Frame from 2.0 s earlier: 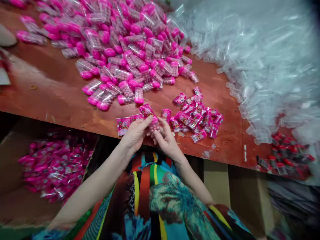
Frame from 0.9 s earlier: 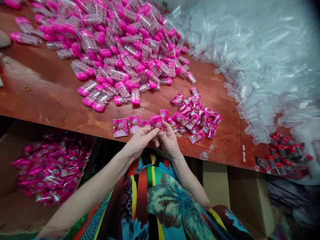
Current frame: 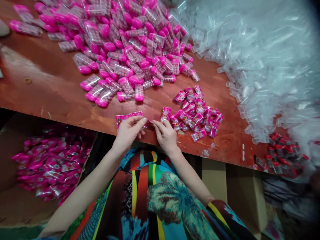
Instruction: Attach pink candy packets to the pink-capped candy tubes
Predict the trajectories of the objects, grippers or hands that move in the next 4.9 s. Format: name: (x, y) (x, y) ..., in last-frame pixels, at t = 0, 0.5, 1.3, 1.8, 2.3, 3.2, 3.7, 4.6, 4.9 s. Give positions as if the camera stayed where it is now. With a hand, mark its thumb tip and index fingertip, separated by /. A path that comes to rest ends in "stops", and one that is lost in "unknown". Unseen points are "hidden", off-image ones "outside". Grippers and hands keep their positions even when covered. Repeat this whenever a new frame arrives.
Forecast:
pink-capped candy tube: (139, 93) (139, 93) (139, 93) (139, 94) (148, 108) (152, 118) (154, 121) (154, 125) (153, 125)
pink printed candy packet: (149, 123) (149, 117) (133, 110) (117, 106) (123, 104) (135, 110) (139, 111) (147, 109) (146, 109)
left hand: (148, 120)/(147, 121) (152, 121)/(146, 130) (140, 111)/(137, 120) (123, 107)/(120, 114) (126, 103)/(123, 110) (138, 107)/(135, 115) (140, 107)/(139, 117) (155, 118)/(153, 129) (154, 114)/(151, 128)
right hand: (155, 126)/(151, 122) (155, 119)/(154, 113) (140, 113)/(138, 108) (145, 97)/(136, 89) (147, 107)/(144, 110) (152, 119)/(151, 115) (157, 120)/(154, 118) (156, 121)/(155, 114) (154, 124)/(154, 117)

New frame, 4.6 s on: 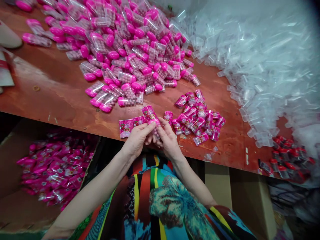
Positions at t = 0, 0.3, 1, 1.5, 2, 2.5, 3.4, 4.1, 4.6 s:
pink printed candy packet: (150, 115) (149, 115) (155, 122) (158, 124) hidden hidden hidden hidden hidden
pink printed candy packet: hidden hidden hidden hidden (154, 124) (154, 122) (148, 122) (134, 112) (131, 112)
left hand: (157, 123)/(155, 134) (157, 119)/(154, 133) (163, 127)/(158, 139) (167, 131)/(163, 142) (146, 121)/(148, 126) (156, 127)/(148, 135) (152, 122)/(146, 131) (136, 111)/(130, 119) (133, 111)/(128, 117)
right hand: (158, 126)/(157, 118) (156, 129)/(156, 122) (161, 129)/(159, 121) (165, 127)/(163, 128) (157, 130)/(157, 126) (160, 127)/(161, 123) (153, 123)/(153, 116) (159, 89)/(155, 87) (159, 86)/(157, 89)

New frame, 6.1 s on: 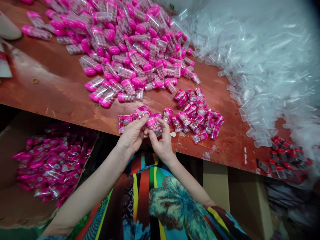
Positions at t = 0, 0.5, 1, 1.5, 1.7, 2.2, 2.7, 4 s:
pink printed candy packet: (144, 113) (145, 115) (144, 115) (144, 114) (144, 113) (150, 118) (155, 119) hidden
left hand: (150, 115)/(148, 122) (154, 119)/(147, 126) (154, 120)/(149, 128) (153, 120)/(149, 128) (153, 120)/(150, 129) (159, 123)/(154, 134) (165, 124)/(159, 138) (155, 118)/(153, 127)
right hand: (150, 132)/(157, 119) (149, 132)/(157, 117) (147, 134)/(153, 118) (147, 136)/(154, 121) (155, 131)/(153, 122) (157, 128)/(157, 118) (159, 130)/(158, 120) (158, 124)/(157, 123)

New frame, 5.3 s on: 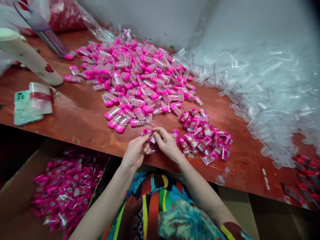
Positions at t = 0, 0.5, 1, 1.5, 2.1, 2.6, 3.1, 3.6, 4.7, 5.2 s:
pink-capped candy tube: (157, 111) (151, 109) (172, 141) (173, 149) (172, 149) (173, 152) (171, 153) (174, 152) (172, 152) (171, 151)
pink printed candy packet: (149, 135) (142, 134) (154, 135) (161, 139) (162, 140) (162, 142) (165, 142) (166, 141) stops
left hand: (152, 135)/(148, 141) (144, 132)/(137, 139) (155, 134)/(150, 139) (162, 139)/(157, 142) (162, 139)/(159, 142) (162, 139)/(159, 142) (167, 140)/(165, 145) (175, 148)/(170, 152) (173, 144)/(172, 151) (175, 148)/(170, 155)
right hand: (155, 134)/(151, 131) (149, 112)/(147, 106) (176, 133)/(165, 134) (171, 147)/(173, 142) (171, 147)/(174, 141) (171, 152)/(174, 144) (171, 152)/(172, 144) (170, 156)/(173, 142) (169, 156)/(172, 142) (168, 157)/(170, 144)

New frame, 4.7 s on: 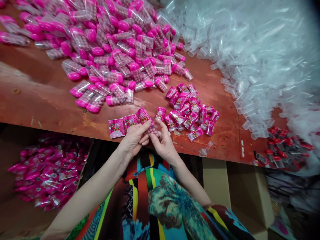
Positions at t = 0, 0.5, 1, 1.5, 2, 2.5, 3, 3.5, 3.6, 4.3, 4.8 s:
pink-capped candy tube: (153, 130) (152, 129) (153, 130) (152, 129) (152, 128) (154, 128) (163, 121) hidden hidden hidden hidden
pink printed candy packet: (143, 117) (147, 118) (147, 118) (144, 118) (149, 123) (152, 125) (162, 120) hidden hidden hidden hidden
pink printed candy packet: hidden hidden hidden hidden (131, 124) (131, 124) (131, 124) (128, 122) (129, 122) (127, 124) (126, 120)
left hand: (153, 122)/(153, 129) (155, 125)/(151, 134) (154, 123)/(153, 132) (151, 123)/(149, 132) (155, 127)/(153, 137) (159, 130)/(154, 141) (159, 131)/(161, 137) (130, 130)/(133, 127) (130, 132)/(134, 129) (126, 130)/(124, 123) (131, 123)/(125, 134)
right hand: (150, 134)/(154, 120) (149, 135)/(153, 123) (152, 133)/(154, 121) (148, 133)/(151, 120) (152, 129)/(152, 120) (156, 131)/(155, 122) (167, 126)/(168, 116) (132, 124)/(134, 121) (132, 124)/(135, 124) (136, 123)/(131, 120) (142, 122)/(140, 117)

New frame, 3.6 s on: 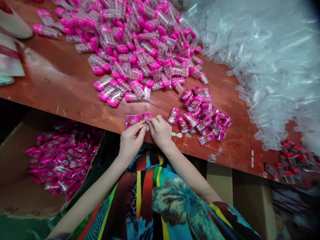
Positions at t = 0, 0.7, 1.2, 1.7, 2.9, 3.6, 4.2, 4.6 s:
pink-capped candy tube: (177, 86) (177, 86) (177, 86) (177, 86) (176, 87) (165, 117) (166, 122) (168, 124)
pink printed candy packet: (145, 119) (144, 120) (145, 116) (157, 116) (151, 100) (155, 105) (161, 114) (166, 119)
left hand: (146, 128)/(150, 125) (143, 126)/(141, 119) (149, 119)/(142, 129) (162, 119)/(158, 126) (150, 100)/(149, 103) (167, 110)/(162, 117) (171, 120)/(166, 129) (174, 122)/(164, 132)
right hand: (146, 121)/(148, 122) (152, 120)/(147, 117) (156, 120)/(154, 115) (161, 116)/(161, 111) (175, 91)/(173, 86) (164, 118)/(165, 110) (167, 124)/(167, 114) (169, 129)/(169, 119)

